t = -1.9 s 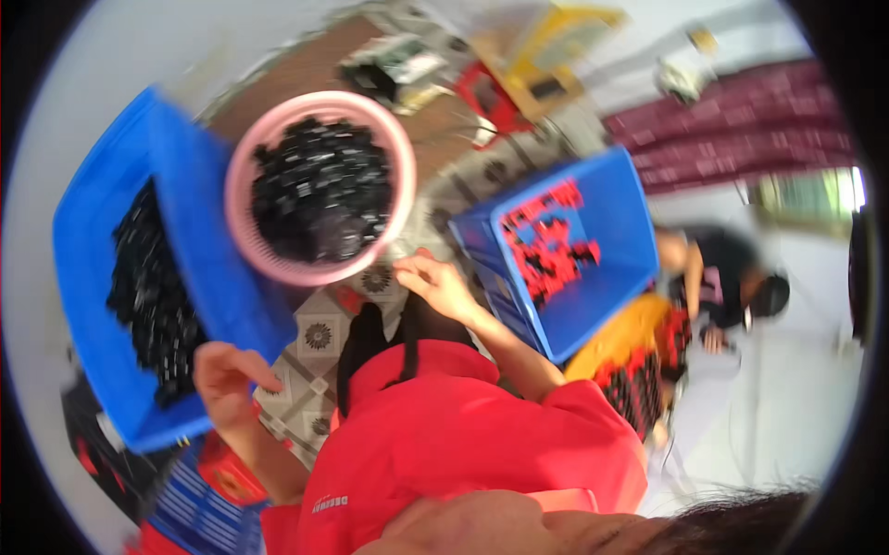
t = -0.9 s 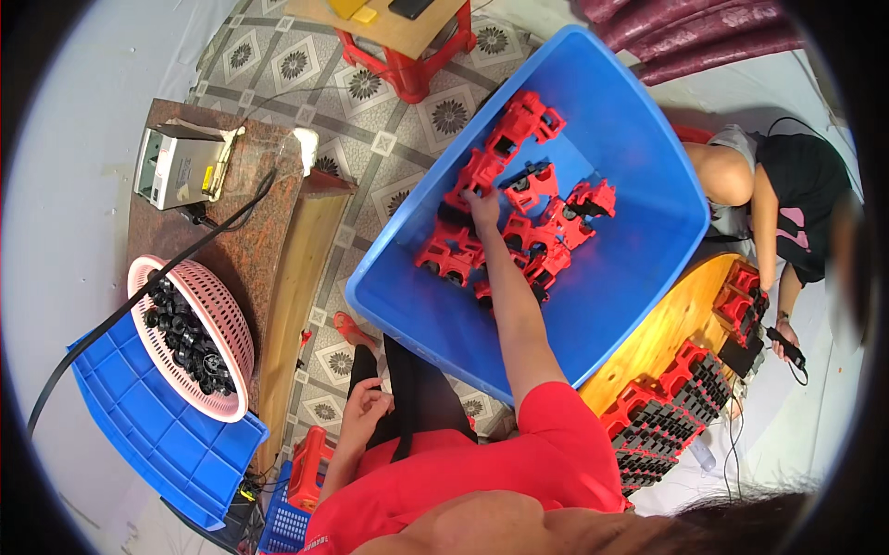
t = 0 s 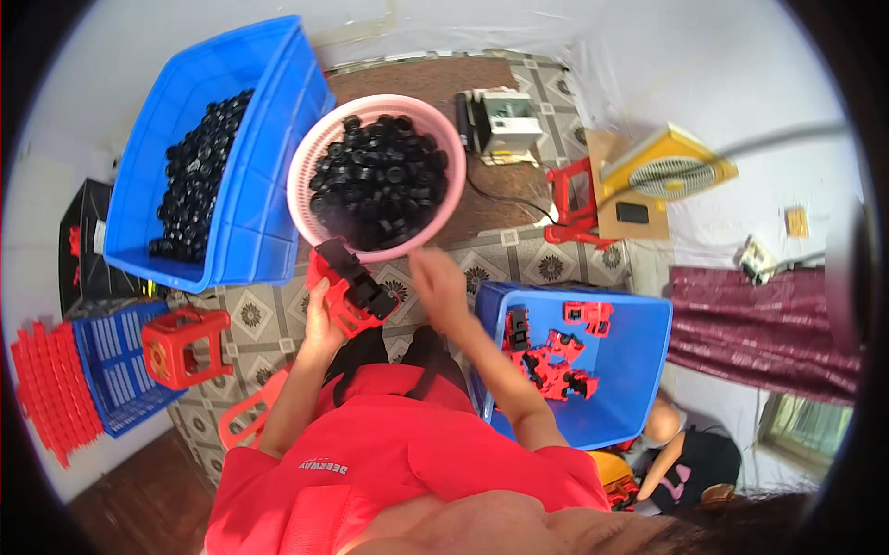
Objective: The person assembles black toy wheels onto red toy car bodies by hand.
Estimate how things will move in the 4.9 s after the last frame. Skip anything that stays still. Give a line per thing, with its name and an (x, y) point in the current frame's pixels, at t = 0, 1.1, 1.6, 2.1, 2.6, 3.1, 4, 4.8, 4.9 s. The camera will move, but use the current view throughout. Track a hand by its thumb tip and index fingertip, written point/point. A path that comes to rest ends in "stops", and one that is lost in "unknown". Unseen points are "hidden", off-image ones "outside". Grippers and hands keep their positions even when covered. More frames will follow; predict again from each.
red toy car body: (349, 289) (313, 237) (316, 250) (306, 191) (326, 189) (314, 185) (318, 227) stops
black toy wheel: hidden (340, 228) (335, 238) (315, 165) (348, 166) (338, 174) hidden hidden hidden
black toy wheel: hidden hidden hidden (358, 187) (360, 213) (356, 215) hidden hidden hidden
left hand: (327, 277)/(348, 261) (331, 237)/(308, 215) (323, 239)/(308, 229) (310, 171)/(305, 165) (334, 193)/(318, 176) (300, 203)/(299, 165) (316, 220)/(307, 202) (314, 210)/(299, 199) (314, 210)/(300, 198)
right hand: (412, 271)/(414, 255) (336, 230)/(337, 199) (352, 180)/(337, 163) (360, 183)/(358, 169) (352, 207)/(358, 185) (347, 216)/(351, 169) (416, 170)/(424, 155) (351, 207)/(350, 188) (352, 213)/(352, 185)

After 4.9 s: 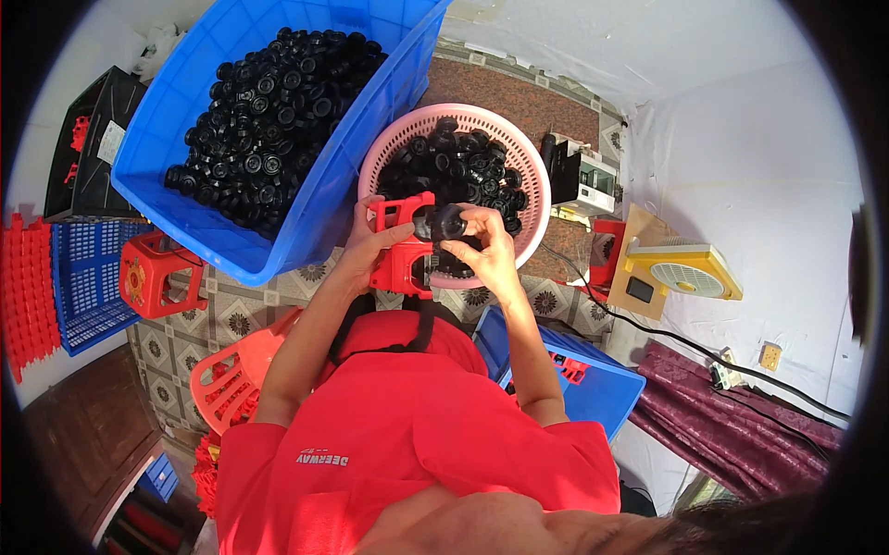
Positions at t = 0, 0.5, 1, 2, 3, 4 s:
red toy car body: (403, 246) (404, 247) (399, 260) (408, 210) (168, 186) hidden
black toy wheel: (447, 222) (433, 228) (422, 244) (420, 182) (157, 141) hidden
black toy wheel: hidden hidden hidden (439, 228) (207, 176) hidden
left hand: (409, 227)/(384, 197) (413, 232)/(385, 198) (416, 255)/(393, 209) (417, 192)/(391, 174) (180, 196)/(157, 170) (453, 391)/(464, 379)
right hand: (446, 244)/(459, 218) (440, 232)/(445, 218) (428, 247)/(431, 206) (456, 225)/(451, 208) (343, 237)/(335, 168) (516, 372)/(522, 375)

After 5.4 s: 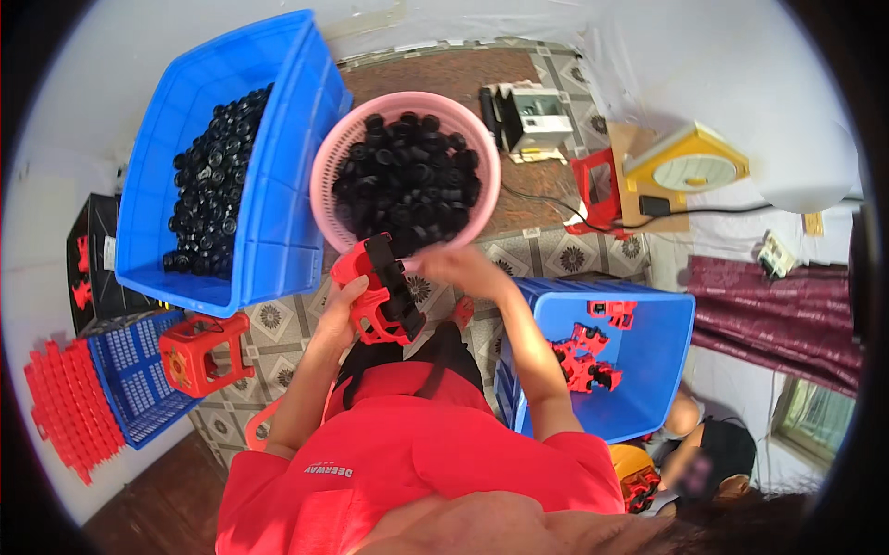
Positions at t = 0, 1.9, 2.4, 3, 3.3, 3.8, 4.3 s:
red toy car body: (378, 290) (367, 259) (348, 214) (359, 218) (360, 218) (354, 285) (352, 232)
black toy wheel: hidden (369, 234) (349, 186) (364, 189) (369, 194) hidden hidden
black toy wheel: hidden hidden (382, 207) (386, 232) (386, 239) hidden hidden
left hand: (368, 281)/(368, 252) (364, 238)/(341, 232) (342, 189)/(318, 193) (373, 230)/(333, 197) (374, 235)/(330, 195) (327, 278)/(358, 240) (358, 222)/(332, 203)
right hand: (427, 270)/(417, 254) (386, 171)/(380, 156) (387, 205)/(385, 193) (381, 230)/(383, 200) (383, 234)/(378, 202) (364, 187)/(363, 176) (385, 157)/(381, 149)

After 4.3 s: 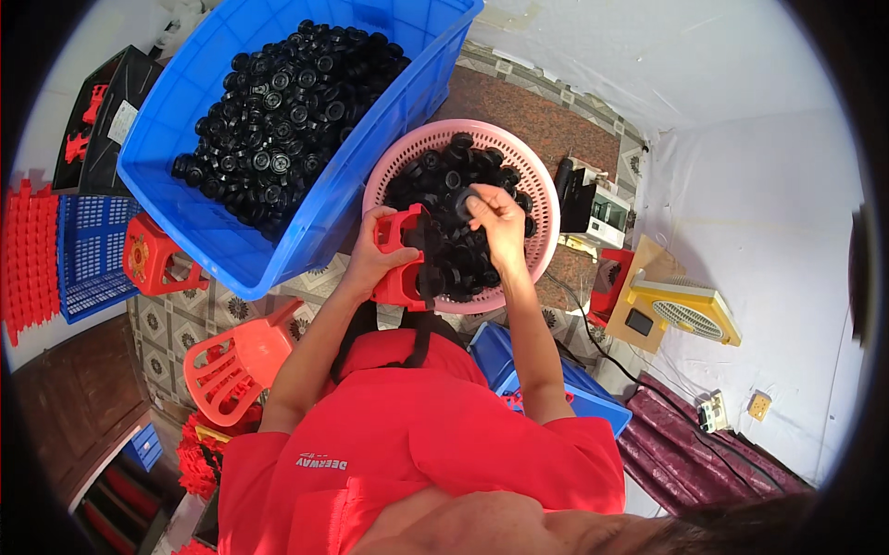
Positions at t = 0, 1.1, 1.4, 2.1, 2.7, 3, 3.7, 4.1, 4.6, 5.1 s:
red toy car body: (404, 257) (413, 274) (400, 276) (383, 231) (413, 222) (407, 223) (409, 224) (220, 175) hidden hidden
black toy wheel: (465, 204) hidden hidden (398, 204) (431, 197) (425, 197) (422, 216) (217, 128) hidden hidden
black toy wheel: hidden hidden hidden (459, 193) (445, 244) (438, 246) (435, 270) (274, 169) hidden hidden
left hand: (417, 254)/(396, 214) (415, 270)/(384, 232) (418, 275)/(389, 231) (394, 216)/(360, 186) (427, 208)/(396, 169) (424, 208)/(390, 172) (423, 273)/(373, 171) (217, 199)/(223, 145) (136, 93)/(153, 61) (443, 390)/(459, 371)
right hand: (471, 200)/(470, 188) (427, 240)/(414, 222) (446, 184)/(439, 163) (464, 192)/(464, 178) (450, 243)/(454, 231) (446, 248)/(449, 234) (429, 274)/(463, 208) (447, 236)/(447, 205) (424, 313)/(427, 301) (515, 400)/(516, 399)

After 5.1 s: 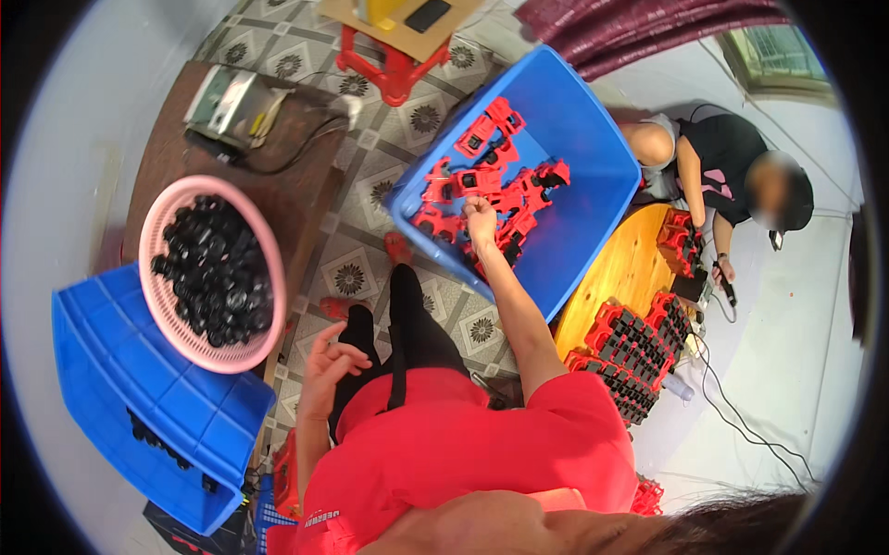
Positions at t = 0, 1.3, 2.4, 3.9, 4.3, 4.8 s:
red toy car body: (475, 182) (344, 369) (250, 372) (217, 372) (202, 360) (204, 350)
black toy wheel: hidden hidden (223, 366) (195, 356) (180, 342) (181, 330)
black toy wheel: hidden hidden hidden (195, 271) (209, 345) (220, 340)
left hand: (346, 359)/(341, 323) (365, 376)/(298, 319) (223, 372)/(215, 363) (195, 368)/(196, 370) (179, 354)/(176, 357) (178, 349)/(174, 347)
right hand: (465, 202)/(466, 199) (328, 315)/(324, 315) (230, 364)/(230, 361) (196, 275)/(187, 262) (207, 342)/(197, 334) (205, 339)/(192, 314)

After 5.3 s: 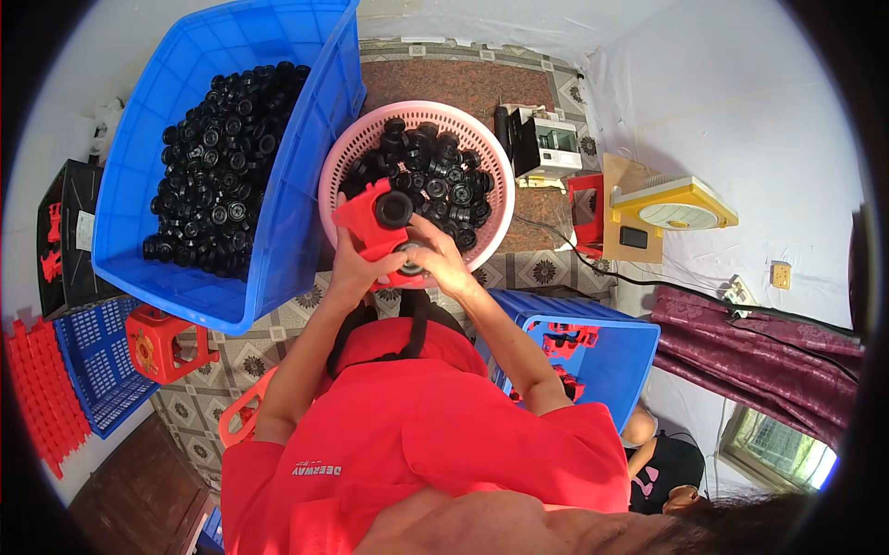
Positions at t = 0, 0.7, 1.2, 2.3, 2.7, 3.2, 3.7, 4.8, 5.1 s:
red toy car body: (382, 233) (386, 312) (373, 245) (386, 276) (372, 233) (387, 209) (374, 202) hidden hidden
black toy wheel: hidden hidden (436, 197) (397, 253) (367, 202) (395, 181) (391, 170) hidden hidden
left hand: (401, 258)/(362, 203) (353, 289)/(397, 247) (372, 229)/(357, 205) (392, 262)/(364, 236) (367, 212)/(367, 202) (390, 187)/(351, 176) (405, 238)/(297, 182) (406, 348)/(421, 315) (464, 383)/(467, 370)
right hand: (408, 251)/(402, 214) (440, 166)/(445, 155) (450, 186)/(444, 174) (408, 230)/(394, 213) (437, 175)/(434, 154) (418, 224)/(416, 205) (420, 222)/(406, 176) (491, 314)/(491, 308) (528, 351)/(536, 354)

